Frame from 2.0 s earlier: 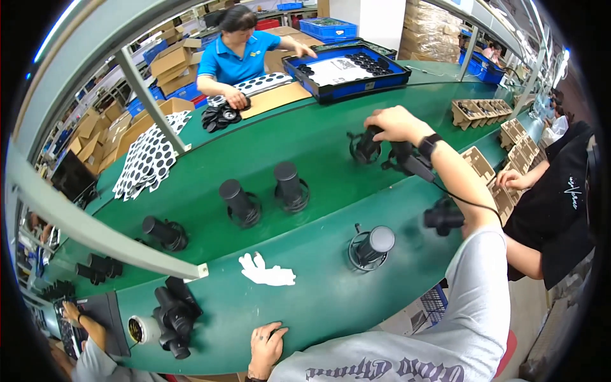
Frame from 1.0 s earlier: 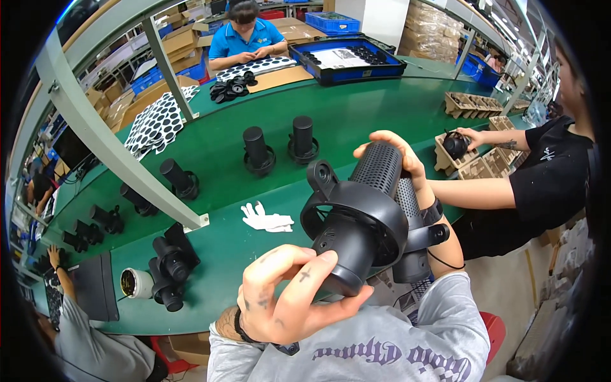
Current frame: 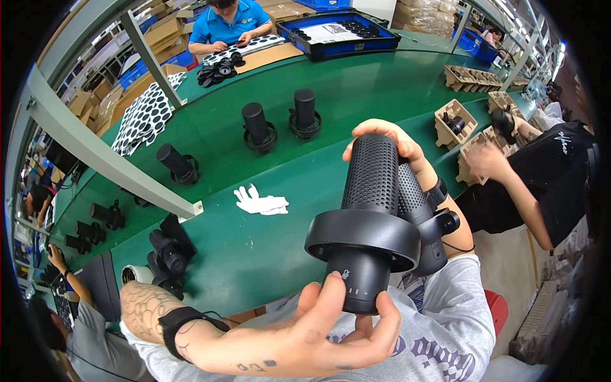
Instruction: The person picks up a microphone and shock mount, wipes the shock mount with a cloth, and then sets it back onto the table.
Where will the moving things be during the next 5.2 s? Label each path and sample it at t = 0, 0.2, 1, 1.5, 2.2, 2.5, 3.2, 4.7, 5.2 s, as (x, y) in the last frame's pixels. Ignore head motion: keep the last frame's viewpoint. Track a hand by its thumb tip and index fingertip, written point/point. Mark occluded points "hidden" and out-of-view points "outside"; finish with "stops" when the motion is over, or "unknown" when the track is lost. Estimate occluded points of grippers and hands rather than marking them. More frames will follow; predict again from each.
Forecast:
black microphone with shock mount: (366, 224) (366, 228) (389, 257) (366, 143) (368, 122) (372, 135) (413, 151) (319, 150) (405, 129)
black microphone with shock mount: (422, 224) (422, 225) (423, 249) (406, 227) (388, 195) (398, 202) (410, 223) (359, 185) (377, 161)
left hand: (336, 305)/(376, 305) (325, 311)/(364, 320) (374, 326)/(387, 316) (354, 284)/(339, 249) (366, 267)/(352, 223) (361, 274)/(370, 247) (357, 286)/(377, 283) (327, 187)/(364, 203) (372, 199)/(366, 179)
right hand: (406, 145)/(349, 130) (404, 149)/(347, 133) (407, 176)/(334, 166) (444, 136)/(403, 123) (457, 126)/(423, 103) (457, 125)/(425, 102) (406, 126)/(383, 116) (350, 124)/(341, 141) (404, 120)/(420, 110)

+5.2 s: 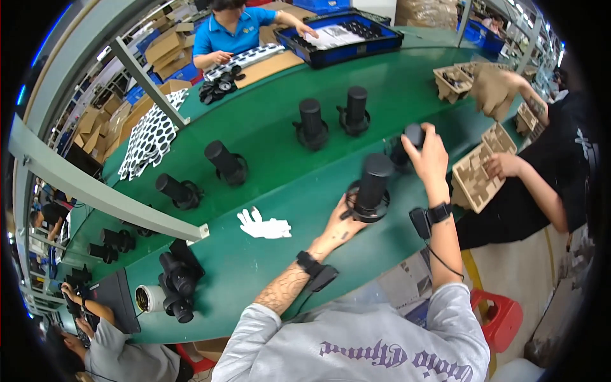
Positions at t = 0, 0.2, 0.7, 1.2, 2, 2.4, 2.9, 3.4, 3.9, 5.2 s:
black microphone with shock mount: (370, 189) (386, 186) (377, 200) (377, 200) (377, 200) hidden hidden hidden hidden hidden
black microphone with shock mount: (311, 124) (311, 124) (311, 124) (304, 137) (179, 290) (204, 238) (236, 222) (227, 222) (234, 226) (249, 233)
black microphone with shock mount: (355, 111) (355, 111) (366, 114) (357, 118) (287, 262) (288, 244) (313, 256) (314, 256) (323, 255) hidden
left hand: (372, 220)/(366, 198) (381, 211)/(376, 185) (315, 255)/(302, 231) (283, 281)/(273, 267) (204, 308)/(241, 290) (237, 267)/(210, 241) (266, 268)/(227, 234) (264, 259)/(231, 223) (290, 265)/(244, 223) (280, 271)/(232, 236)
right hand: (405, 137)/(423, 125) (412, 139)/(426, 123) (355, 101)/(355, 86) (331, 116)/(309, 94) (230, 210)/(211, 204) (278, 187)/(251, 165) (299, 181)/(265, 149) (299, 176)/(265, 149) (298, 164)/(262, 148) (322, 187)/(284, 155)

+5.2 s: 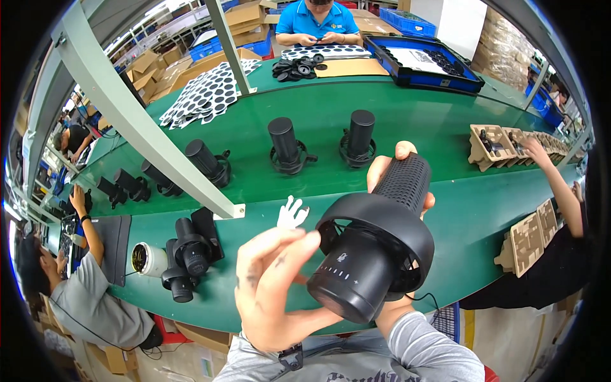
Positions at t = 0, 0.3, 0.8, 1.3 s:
left hand: (352, 295)/(320, 234) (345, 302)/(310, 257) (327, 293)/(344, 297) (345, 290)/(367, 285)
right hand: (433, 205)/(393, 154) (421, 210)/(389, 132) (430, 202)/(385, 141) (432, 190)/(381, 153)

